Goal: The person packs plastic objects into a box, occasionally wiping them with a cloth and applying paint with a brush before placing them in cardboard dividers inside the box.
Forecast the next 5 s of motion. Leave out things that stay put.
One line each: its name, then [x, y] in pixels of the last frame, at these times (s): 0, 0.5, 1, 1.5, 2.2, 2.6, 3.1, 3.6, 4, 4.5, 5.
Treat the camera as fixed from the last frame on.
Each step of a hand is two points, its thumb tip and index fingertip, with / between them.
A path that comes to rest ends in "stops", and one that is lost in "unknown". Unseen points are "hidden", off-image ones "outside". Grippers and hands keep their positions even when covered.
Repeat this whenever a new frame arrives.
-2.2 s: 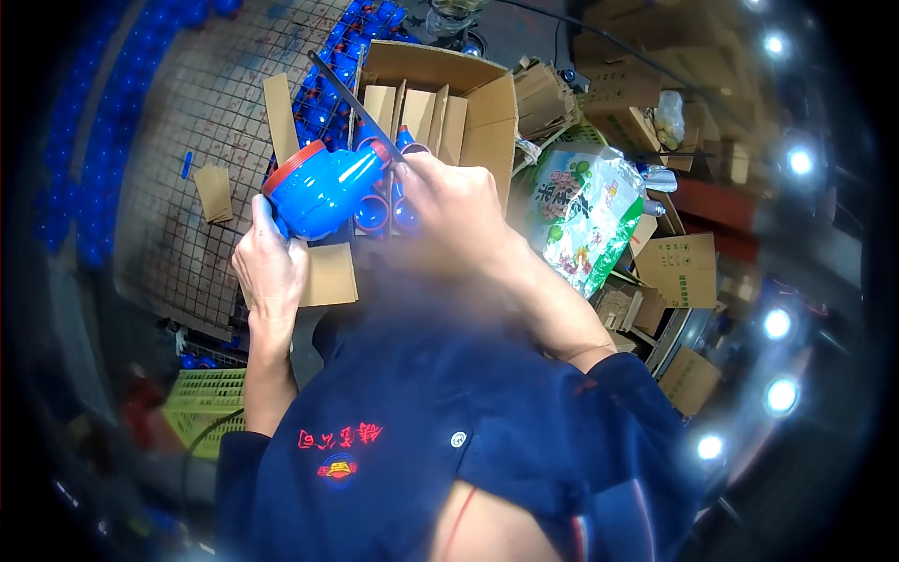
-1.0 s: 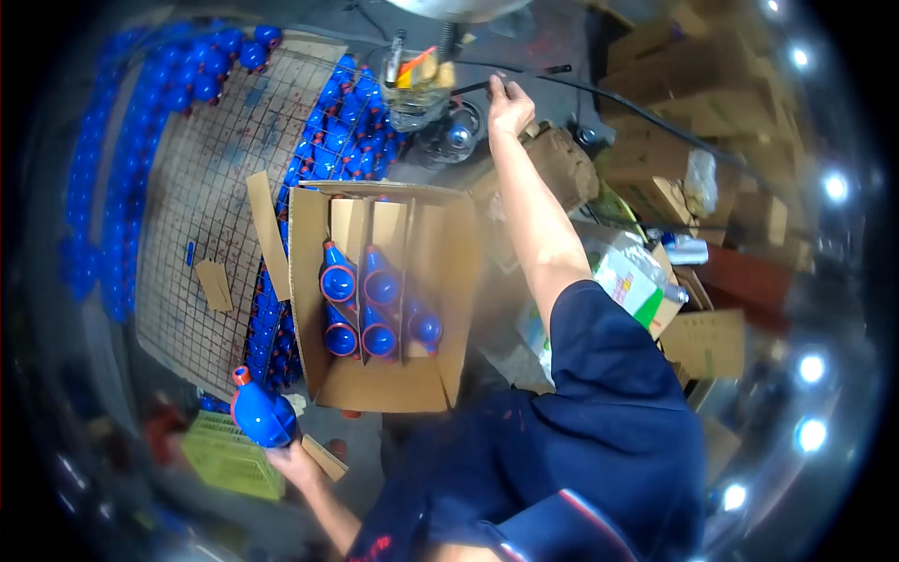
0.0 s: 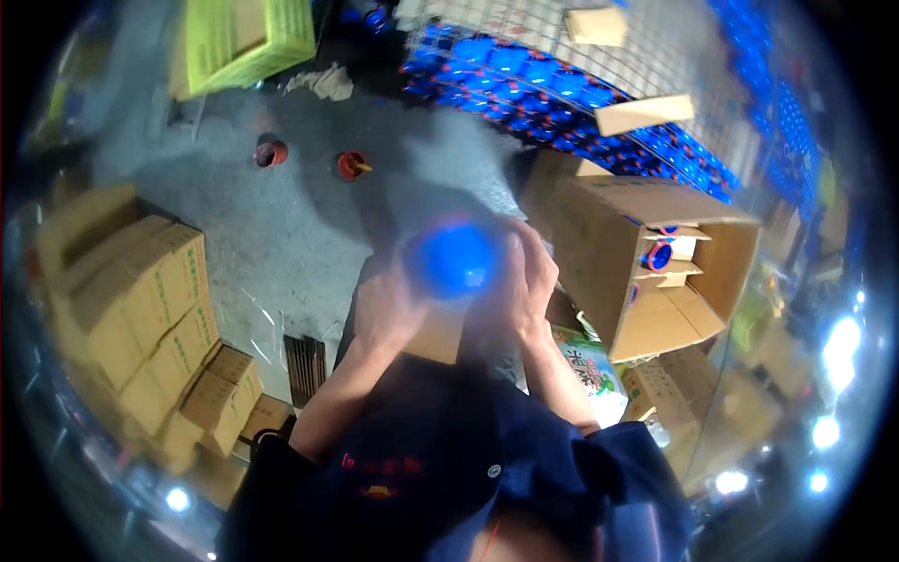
blue plastic part with red rims: [452, 259] [308, 212] [331, 200] [334, 196] [315, 206] [357, 245] [614, 347] [667, 292] [655, 296] stops
rectangular cardboard divider: [437, 334] [325, 245] [342, 227] [343, 225] [329, 244] [310, 307] [500, 369] [637, 172] [728, 202] [715, 205] [706, 188]
left hand: [419, 286]/[404, 256] [309, 232]/[291, 222] [327, 218]/[317, 211] [330, 215]/[318, 206] [314, 227]/[300, 215] [355, 279]/[360, 253] [563, 376]/[548, 391] [652, 174]/[633, 175] [751, 190]/[722, 206] [737, 197]/[717, 190] [655, 89]/[644, 60]
right hand: [509, 235]/[508, 218] [375, 183]/[386, 178] [359, 164]/[359, 161] [351, 176]/[347, 169] [415, 277]/[425, 274] [399, 270]/[407, 227] [579, 411]/[644, 366] [652, 299]/[670, 296] [697, 281]/[685, 279] [659, 245]/[663, 245] [691, 242]/[702, 244]

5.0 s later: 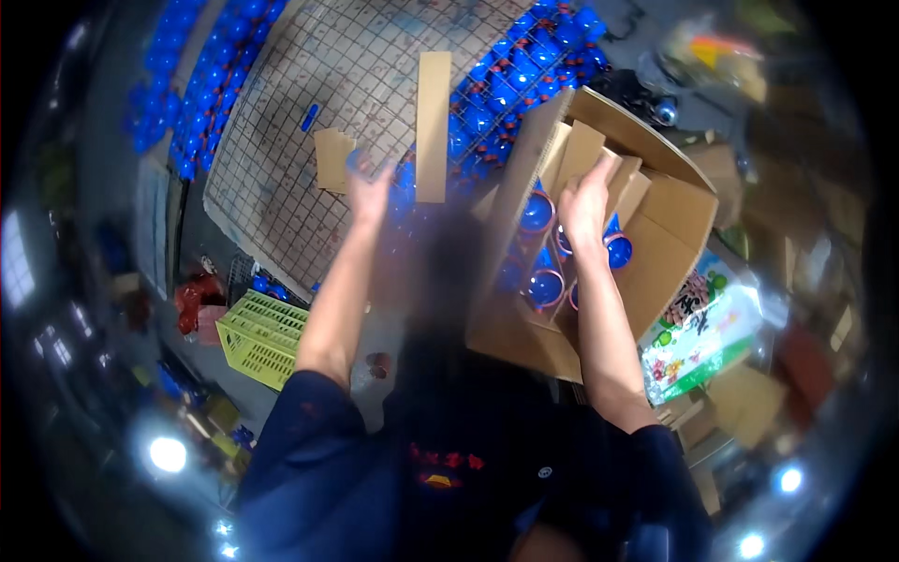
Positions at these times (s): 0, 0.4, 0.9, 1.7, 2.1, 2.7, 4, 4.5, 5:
rectangular cardboard divider: [462, 232] [453, 221] [443, 209] hidden hidden hidden hidden hidden hidden
stack of small cardboard dividers: [333, 159] [337, 158] [416, 162] [434, 12] outside outside [466, 325] [436, 275] [517, 350]
blue plastic part with red rims: hidden hidden hidden outside outside [522, 31] [640, 303] [551, 172] [561, 152]
blue plastic part with red rims: hidden hidden hidden outside outside hidden [513, 196] [466, 164] [582, 252]
left hand: [390, 160]/[363, 152] [355, 173]/[317, 158] [429, 207]/[425, 168] outside outside outside [482, 246]/[480, 267] [461, 223]/[460, 225] [524, 301]/[516, 279]
right hand: [576, 186]/[595, 155] [564, 199]/[581, 180] [527, 234]/[545, 205] [662, 207]/[672, 199] [522, 46]/[522, 41] [571, 35]/[524, 36] [681, 278]/[658, 258] [554, 135]/[564, 135] [625, 223]/[608, 208]

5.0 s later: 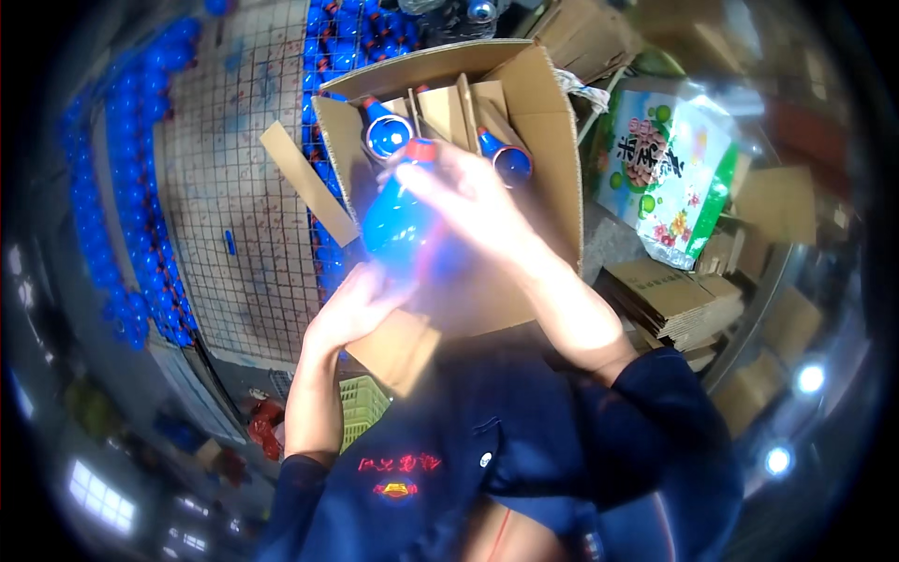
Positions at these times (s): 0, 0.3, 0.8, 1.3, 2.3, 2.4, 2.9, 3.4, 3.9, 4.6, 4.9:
stack of small cardboard dividers: [396, 350] [298, 269] [195, 148] [179, 153] [226, 256] [247, 288] [359, 365] [240, 220] stops
blue plastic part with red rims: [403, 225] [447, 104] hidden hidden hidden [436, 111] [439, 131] stops
blue plastic part with red rims: [179, 83] [179, 83] [179, 83] [179, 83] [207, 159] [223, 183] [419, 285] [488, 99] [502, 116] [545, 259] [531, 317]
left hand: [417, 290]/[409, 272] [284, 210]/[287, 191] [176, 131]/[183, 142] [168, 135]/[180, 136] [215, 214]/[227, 223] [232, 242]/[244, 257] [383, 308]/[401, 326] [214, 259]/[210, 263] [361, 254]/[335, 228] [550, 286]/[531, 246] [523, 330]/[501, 294]
right hand: [403, 174]/[397, 168] [450, 93]/[460, 76] [464, 134]/[466, 126] [466, 141]/[470, 130] [440, 124]/[460, 118] [428, 113]/[445, 95] [423, 235]/[404, 233] [473, 84]/[483, 61] [534, 60]/[510, 60] [555, 216]/[552, 212] [540, 297]/[526, 254]

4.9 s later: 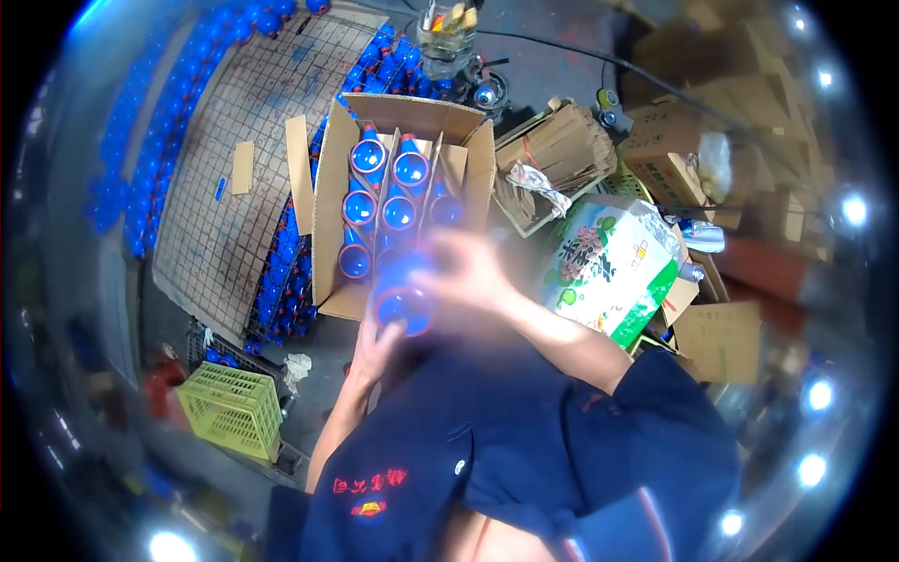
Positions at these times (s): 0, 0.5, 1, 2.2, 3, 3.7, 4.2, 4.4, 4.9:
blue plastic part with red rims: [405, 295] [434, 303] [465, 293] [438, 287] [435, 283] [451, 239] [675, 237] [791, 245] [852, 176]
left hand: [400, 321]/[395, 290] [417, 311]/[418, 286] [450, 313]/[441, 282] [425, 293]/[417, 268] [423, 290]/[411, 265] [422, 244]/[440, 236] [518, 201]/[565, 216] [524, 215]/[567, 227] [440, 227]/[471, 232]
right hand: [416, 279]/[420, 252] [454, 283]/[453, 253] [476, 286]/[477, 259] [447, 273]/[454, 247] [448, 264]/[451, 243] [466, 281]/[470, 201] [609, 287]/[693, 180] [725, 301]/[813, 198] unknown

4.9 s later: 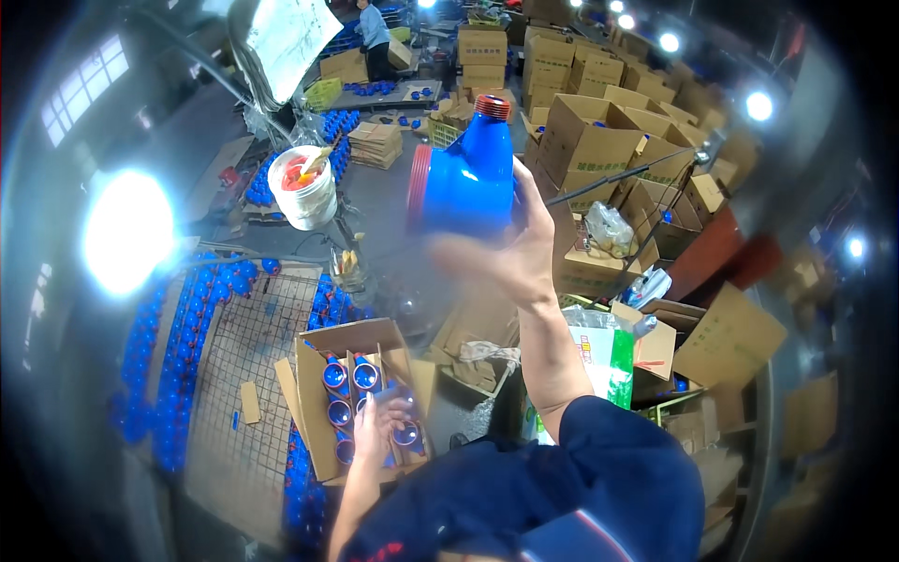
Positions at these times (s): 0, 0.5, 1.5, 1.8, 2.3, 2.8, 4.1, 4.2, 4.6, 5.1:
blue plastic part with red rims: [465, 183] [466, 189] [387, 383] [377, 439] [273, 437] [225, 435] [154, 407] [154, 409] hidden hidden
left hand: [368, 394]/[395, 394] [369, 401]/[393, 400] [352, 406]/[337, 374] [360, 445]/[353, 434] [280, 452]/[270, 446] [216, 429]/[226, 425] [155, 411]/[148, 403] [174, 427]/[162, 417] [314, 505]/[317, 495] [326, 511]/[326, 505]
right hand: [437, 252]/[488, 148] [437, 258]/[489, 157] [405, 419]/[386, 343] [400, 465]/[366, 412] [290, 453]/[258, 420] [235, 462]/[215, 443] [293, 485]/[295, 473] [291, 487]/[295, 477] [291, 493]/[290, 483] [350, 525]/[339, 516]

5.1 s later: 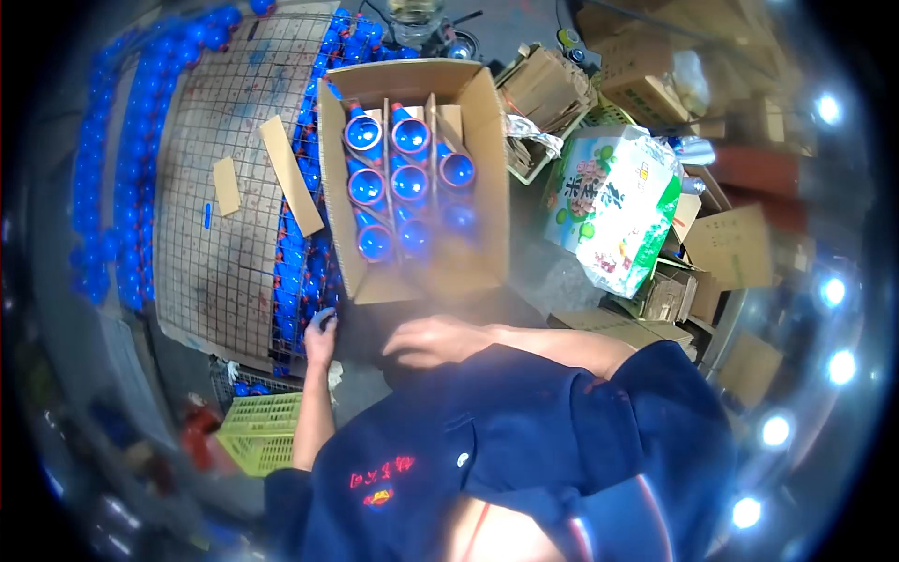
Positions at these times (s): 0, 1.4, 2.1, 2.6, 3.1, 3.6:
blue plastic part with red rims: [261, 4] [268, 4] [244, 84] [212, 181] [312, 240] [456, 172]
left hand: [335, 319]/[333, 310] [288, 3]/[298, 8] [261, 122]/[276, 124] [242, 227]/[264, 249] [350, 260]/[377, 279] [416, 259]/[419, 246]
right hand: [408, 364]/[391, 352] [415, 107]/[396, 93] [429, 106]/[409, 90] [330, 84]/[328, 72] [323, 170]/[303, 193] [474, 137]/[474, 136]

